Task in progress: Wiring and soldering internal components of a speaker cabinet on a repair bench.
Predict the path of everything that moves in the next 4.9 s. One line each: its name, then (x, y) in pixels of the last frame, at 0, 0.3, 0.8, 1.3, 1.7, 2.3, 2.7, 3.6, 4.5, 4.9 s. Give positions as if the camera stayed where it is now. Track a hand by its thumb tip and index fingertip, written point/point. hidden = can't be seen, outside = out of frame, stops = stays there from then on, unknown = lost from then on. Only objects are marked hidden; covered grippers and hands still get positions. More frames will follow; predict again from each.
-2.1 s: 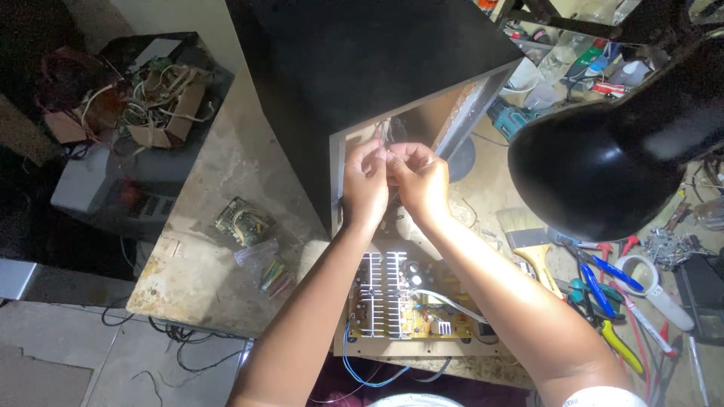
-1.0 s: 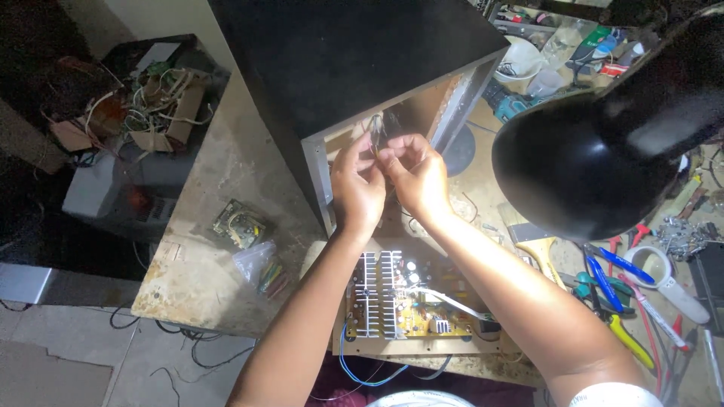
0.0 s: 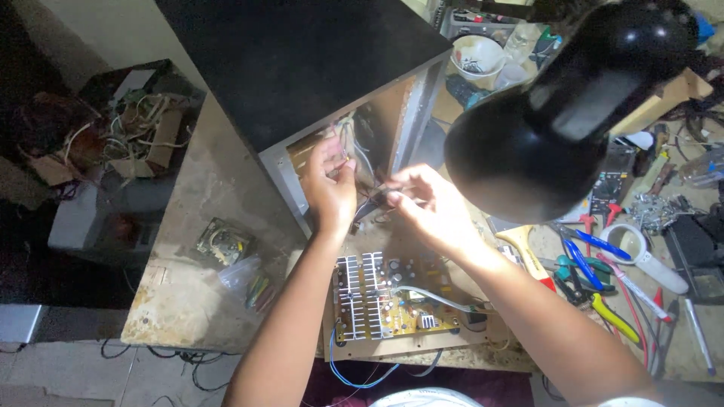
soldering iron: hidden outside outside (630, 248) (489, 214) (417, 160) stops
left hand: (352, 164)/(337, 137) (360, 165)/(352, 138) (349, 170)/(338, 142) (351, 168)/(343, 139) stops
right hand: (390, 196)/(392, 180) (631, 274)/(644, 270) outside unknown

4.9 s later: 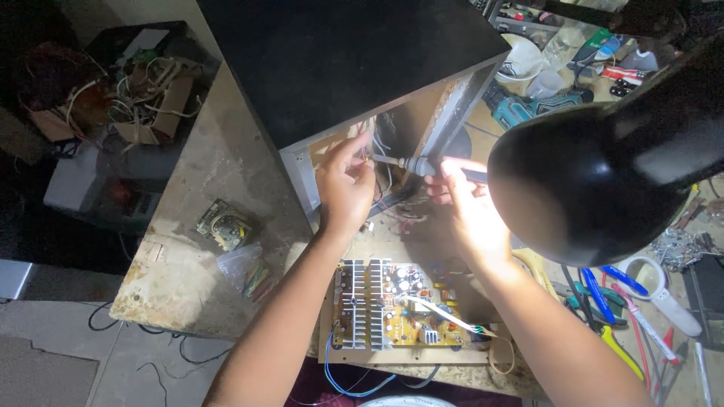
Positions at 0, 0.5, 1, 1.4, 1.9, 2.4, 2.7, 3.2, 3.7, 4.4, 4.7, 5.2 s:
soldering iron: (441, 171) (465, 193) outside outside outside outside stops
left hand: (370, 162)/(368, 133) (373, 163)/(371, 133) (366, 168)/(367, 138) (366, 164)/(369, 133) (372, 168)/(372, 136) (373, 165)/(370, 130) (371, 172)/(366, 138) (363, 176)/(344, 139) (364, 183)/(341, 153) (365, 180)/(353, 166) (366, 180)/(350, 163) (366, 180)/(341, 157)
right hand: (445, 160)/(436, 167) (476, 195)/(469, 190) outside outside outside (680, 308)/(684, 298) (446, 234)/(440, 219) (372, 166)/(361, 167) (373, 174)/(364, 170) (368, 162)/(359, 161) (375, 163)/(367, 165) (568, 255)/(565, 246)

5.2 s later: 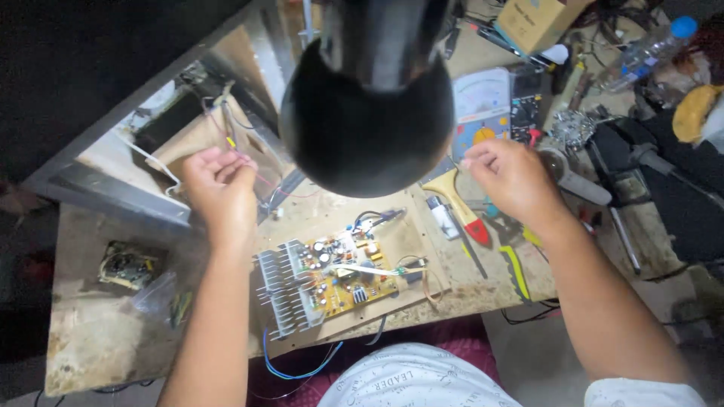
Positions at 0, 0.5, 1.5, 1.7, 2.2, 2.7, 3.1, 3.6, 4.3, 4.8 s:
white lighter: (442, 217) (437, 206) (266, 157) (260, 158) (263, 156) (263, 151) (261, 150) (261, 151) (285, 160) (315, 168)
red and black wires with yellow sleeve: (231, 142) (233, 137) (233, 137) (233, 136) (236, 132) (232, 135) (238, 130) stops
right hand: (467, 169)/(463, 161) (433, 213)/(448, 205) (253, 127)/(251, 164) (246, 128)/(246, 146) (248, 126)/(250, 141) (252, 122)/(246, 152) (249, 124)/(251, 151) (250, 125)/(252, 152) (268, 149)/(275, 159) (394, 175)/(387, 185)

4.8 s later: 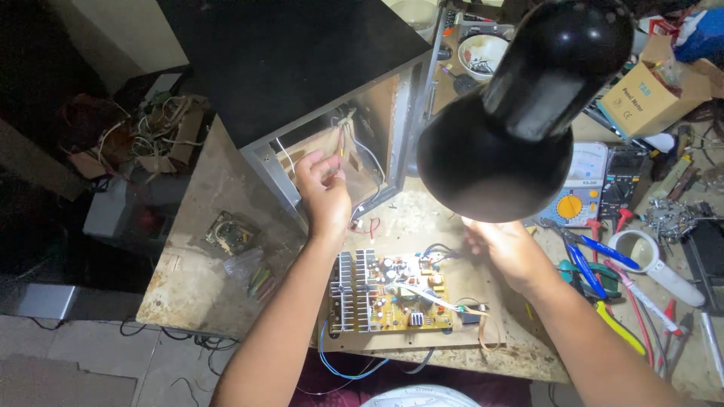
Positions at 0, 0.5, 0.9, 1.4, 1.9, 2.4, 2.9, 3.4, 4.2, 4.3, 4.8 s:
white lighter: (398, 193) (428, 208) (410, 194) (351, 169) (352, 169) (431, 185) (466, 201) (483, 210) stops
blue wire pair: (342, 376) (342, 376) (342, 376) (342, 376) (342, 376) (342, 376) (342, 376) (342, 376) (321, 342) (315, 340) (365, 341)
left hand: (341, 175)/(321, 154) (339, 173)/(317, 154) (340, 171)/(317, 155) (340, 171)/(316, 156) (340, 171)/(315, 156) (344, 174)/(326, 156) (324, 233)/(311, 203) (215, 335)/(204, 320) (368, 390)/(373, 376) (369, 385)/(372, 374) (376, 377)/(375, 352)
right hand: (469, 215)/(459, 223) (430, 205)/(434, 229) (403, 194)/(405, 215) (352, 151)/(344, 173) (355, 152)/(343, 180) (421, 173)/(426, 178) (462, 205)/(475, 203) (542, 277)/(548, 263) (566, 330)/(570, 318) (567, 333)/(572, 322) (435, 369)/(424, 353)

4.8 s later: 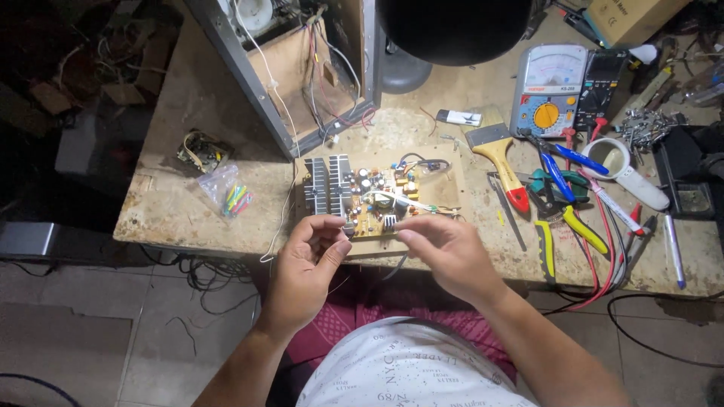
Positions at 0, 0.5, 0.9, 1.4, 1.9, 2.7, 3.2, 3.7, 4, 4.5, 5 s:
blue wire pair: (343, 232) (352, 223) (349, 219) (344, 210) (340, 202) (351, 196) (344, 192) (341, 187) (340, 176) (340, 162) (339, 160)
left hand: (348, 246)/(348, 225) (352, 231)/(356, 210) (348, 223)/(347, 214) (331, 211)/(336, 217) (317, 207)/(325, 211) (337, 204)/(309, 182) (335, 204)/(312, 184) (328, 196)/(304, 182) (325, 183)/(308, 170) (329, 179)/(323, 165) (319, 161)/(321, 158)
right hand: (404, 239)/(395, 228) (356, 221)/(350, 223) (350, 215)/(344, 218) (346, 206)/(338, 214) (344, 195)/(338, 202) (355, 175)/(351, 178) (335, 192)/(334, 194) (341, 167)/(338, 160) (339, 180)/(336, 179) (334, 166)/(328, 162) (338, 164)/(334, 164)

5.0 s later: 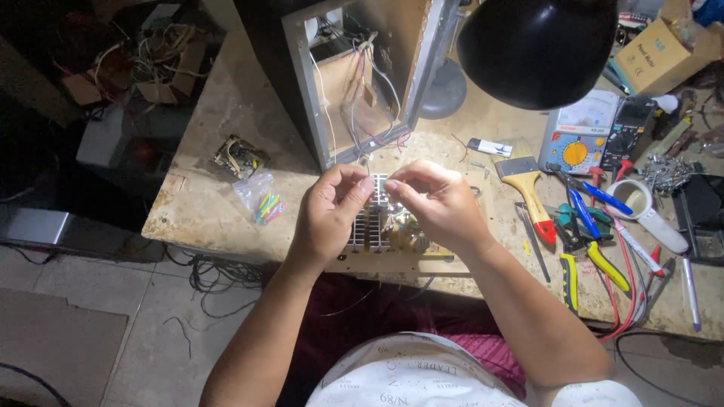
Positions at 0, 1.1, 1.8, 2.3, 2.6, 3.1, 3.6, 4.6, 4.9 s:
blue wire pair: (379, 182) (350, 240) (382, 218) (422, 209) (468, 246) (489, 239) (491, 203) (487, 178) (488, 179)
yellow-handled wire stripper: (579, 253) (579, 253) (579, 253) (579, 253) (579, 253) (579, 253) (584, 256) (497, 198) (497, 198)
left hand: (371, 184)/(372, 181) (338, 235)/(342, 235) (339, 236)/(338, 233) (440, 216)/(438, 198) (485, 215)/(486, 198) (499, 203)/(499, 197) (511, 174)/(506, 168) (500, 158)/(492, 154) (499, 158)/(493, 150)
right hand: (389, 188)/(385, 188) (352, 257)/(342, 234) (359, 226)/(354, 217) (406, 229)/(403, 238) (494, 237)/(492, 215) (668, 255)/(681, 254) (576, 282)/(594, 281) (519, 197)/(487, 206) (517, 196)/(490, 208)

